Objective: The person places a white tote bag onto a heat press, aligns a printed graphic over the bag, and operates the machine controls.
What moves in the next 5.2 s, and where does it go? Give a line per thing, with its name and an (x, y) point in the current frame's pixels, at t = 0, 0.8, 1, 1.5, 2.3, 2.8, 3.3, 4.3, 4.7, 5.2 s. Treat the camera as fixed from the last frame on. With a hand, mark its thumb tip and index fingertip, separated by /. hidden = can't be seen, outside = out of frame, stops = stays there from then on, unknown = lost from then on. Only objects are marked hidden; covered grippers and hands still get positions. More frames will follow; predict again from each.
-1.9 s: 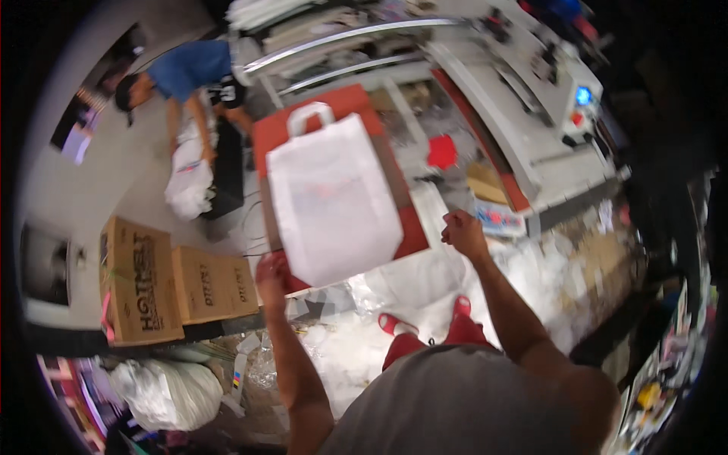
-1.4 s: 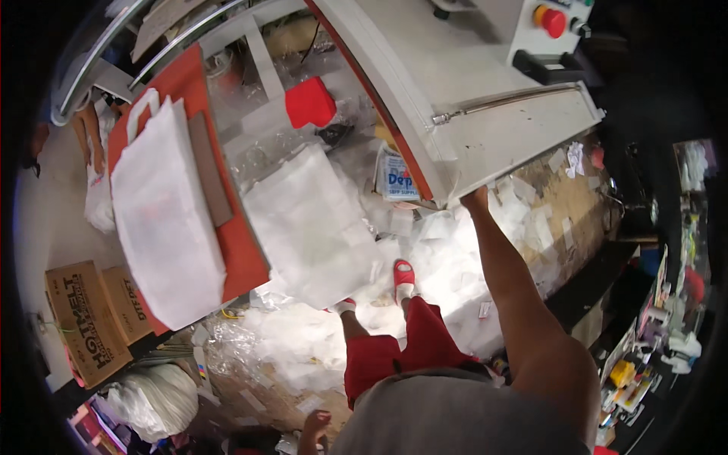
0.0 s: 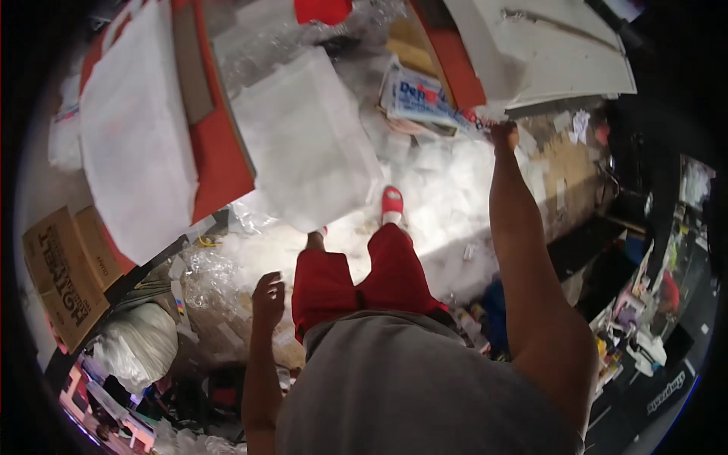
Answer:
printed logo transfer sheet: (428, 100) (432, 104) (446, 141) (125, 207) (123, 119) (130, 117) (139, 110) (139, 101) (148, 103) (137, 116)
left hand: (281, 281)/(278, 273) (308, 307)/(303, 300) (330, 289)/(316, 269) (123, 233)/(118, 216) (101, 164)/(89, 152) (122, 179)/(104, 161) (118, 261)/(112, 254) (168, 118)/(144, 89) (192, 112)/(172, 76) (162, 111)/(153, 91)
right hand: (490, 121)/(501, 122) (473, 113)/(477, 113) (435, 168)/(438, 163) (188, 111)/(194, 101) (164, 125)/(162, 89) (158, 129)/(157, 94) outside (291, 182)/(293, 164) (367, 178)/(368, 161) (389, 214)/(386, 209)

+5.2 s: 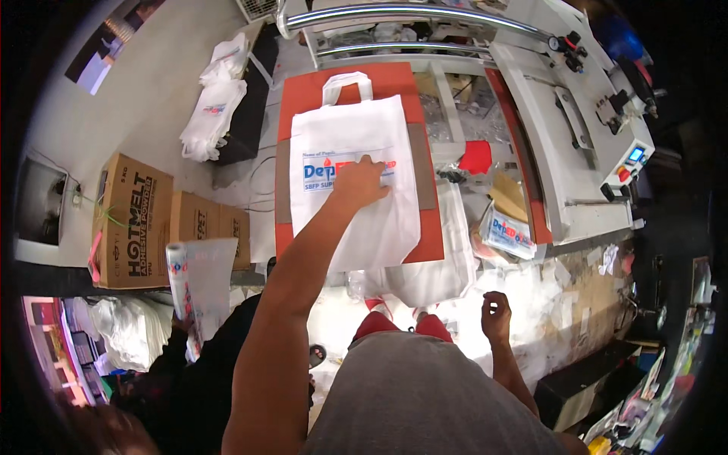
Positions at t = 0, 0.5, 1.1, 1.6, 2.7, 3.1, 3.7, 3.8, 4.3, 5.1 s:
printed logo transfer sheet: (347, 172) (348, 172) (331, 170) (330, 170) (349, 196) (343, 190) (380, 244) (394, 238) (351, 169) (352, 172)
left hand: (386, 186)/(379, 167) (385, 184)/(381, 168) (347, 153)/(345, 158) (343, 153)/(342, 161) (284, 169)/(298, 162) (271, 167)/(288, 148) (358, 246)/(368, 231) (342, 226)/(345, 214) (316, 175)/(312, 169) (317, 204)/(309, 183)
right hand: (488, 298)/(488, 294) (484, 314)/(483, 312) (482, 341)/(482, 340) (484, 337)/(484, 339) (400, 218)/(400, 188) (401, 214)/(401, 186) (393, 231)/(386, 217) (396, 218)/(385, 209) (393, 192)/(400, 168) unknown

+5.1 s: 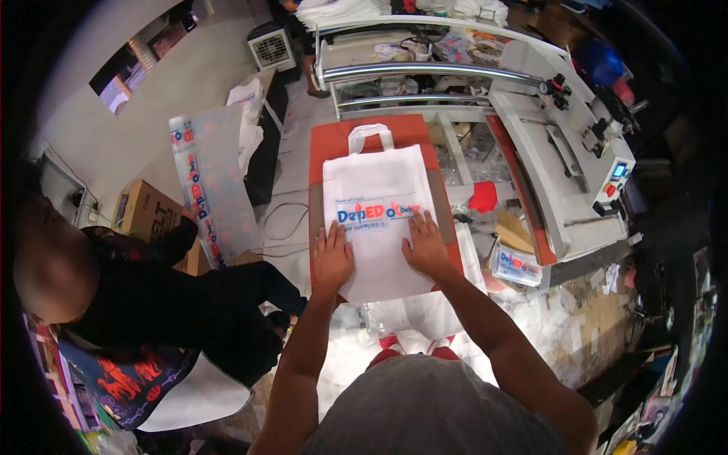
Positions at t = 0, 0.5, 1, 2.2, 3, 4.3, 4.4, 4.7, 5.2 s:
sliding heat press head: (565, 165) (565, 165) (561, 166) (384, 187) (359, 183) stops
translucent backing film: hidden hidden hidden (562, 197) (562, 197) (488, 348) (498, 356) (478, 378) hidden
left hand: (348, 243)/(340, 223) (302, 268)/(291, 252) (322, 352)/(321, 347) (425, 424)/(423, 423) (441, 434)/(443, 431) (481, 394)/(480, 394) (483, 400)/(483, 399) (485, 415)/(484, 416) (443, 432)/(437, 429)

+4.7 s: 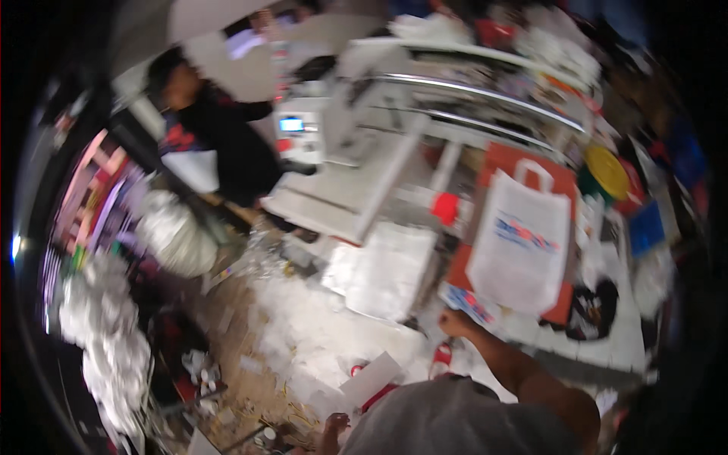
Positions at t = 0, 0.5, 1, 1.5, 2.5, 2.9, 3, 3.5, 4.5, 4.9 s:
left hand: (348, 414)/(348, 416) (313, 403)/(313, 398) (308, 389)/(311, 387) (300, 381)/(303, 380) (303, 392)/(305, 386) (305, 389)/(305, 385) (305, 389)/(305, 385) (301, 393)/(303, 391) (303, 382)/(305, 383) (288, 407)/(291, 407)
right hand: (438, 320)/(441, 319) (422, 346)/(425, 344) (389, 329)/(397, 334) (407, 343)/(413, 350) (402, 342)/(406, 348) (399, 344)/(407, 350) (398, 344)/(408, 351) (395, 347)/(402, 354) (399, 331)/(407, 332) (404, 290)/(419, 290)

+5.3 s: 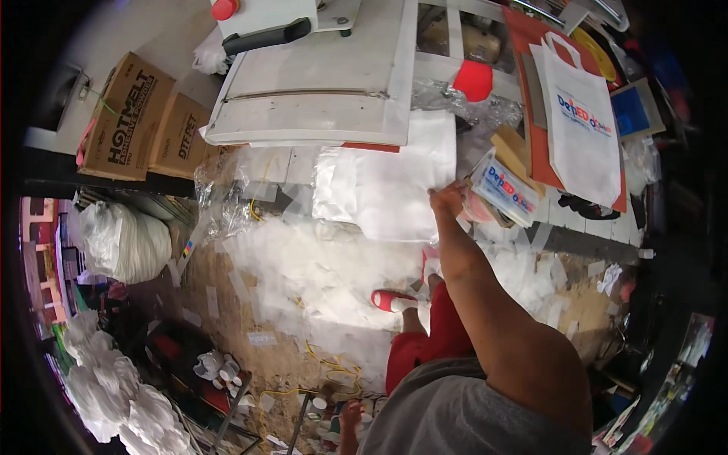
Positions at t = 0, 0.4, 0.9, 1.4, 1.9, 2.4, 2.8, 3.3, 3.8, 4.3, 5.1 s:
white tote bag: (406, 182) (404, 182) (438, 273) (592, 254) hidden (569, 127) (581, 124) (564, 126) (572, 123) (574, 131) (574, 131)
left hand: (356, 400)/(359, 399) (351, 393)/(353, 393) (374, 300)/(376, 278) (546, 188)/(542, 132) unknown
right hand: (435, 186)/(456, 182) (430, 185)/(440, 183) (489, 279)/(491, 250) (652, 224)/(663, 197) unknown

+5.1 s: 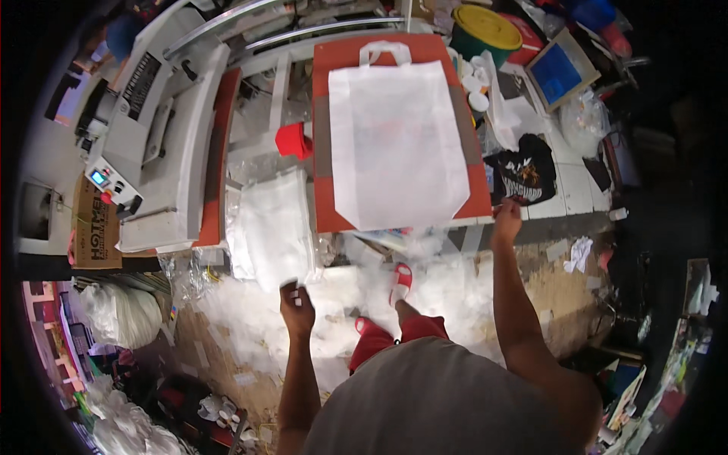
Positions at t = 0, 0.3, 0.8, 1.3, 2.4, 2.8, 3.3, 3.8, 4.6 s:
printed logo transfer sheet: (381, 235) (381, 235) (375, 230) (396, 303) (392, 126) stops
left hand: (302, 288)/(296, 283) (323, 394)/(320, 398) (324, 402)/(320, 402) (366, 298)/(362, 273) (356, 159)/(351, 138) (345, 162)/(339, 142) (147, 215)/(130, 209) (150, 205)/(134, 194) (151, 207)/(132, 193)
right hand: (493, 198)/(489, 197) (413, 227)/(419, 217) (410, 221)/(414, 219) (445, 253)/(438, 251) (431, 154)/(434, 135) (451, 142)/(457, 122) (530, 257)/(532, 258) (507, 293)/(508, 302) (507, 274)/(508, 280)

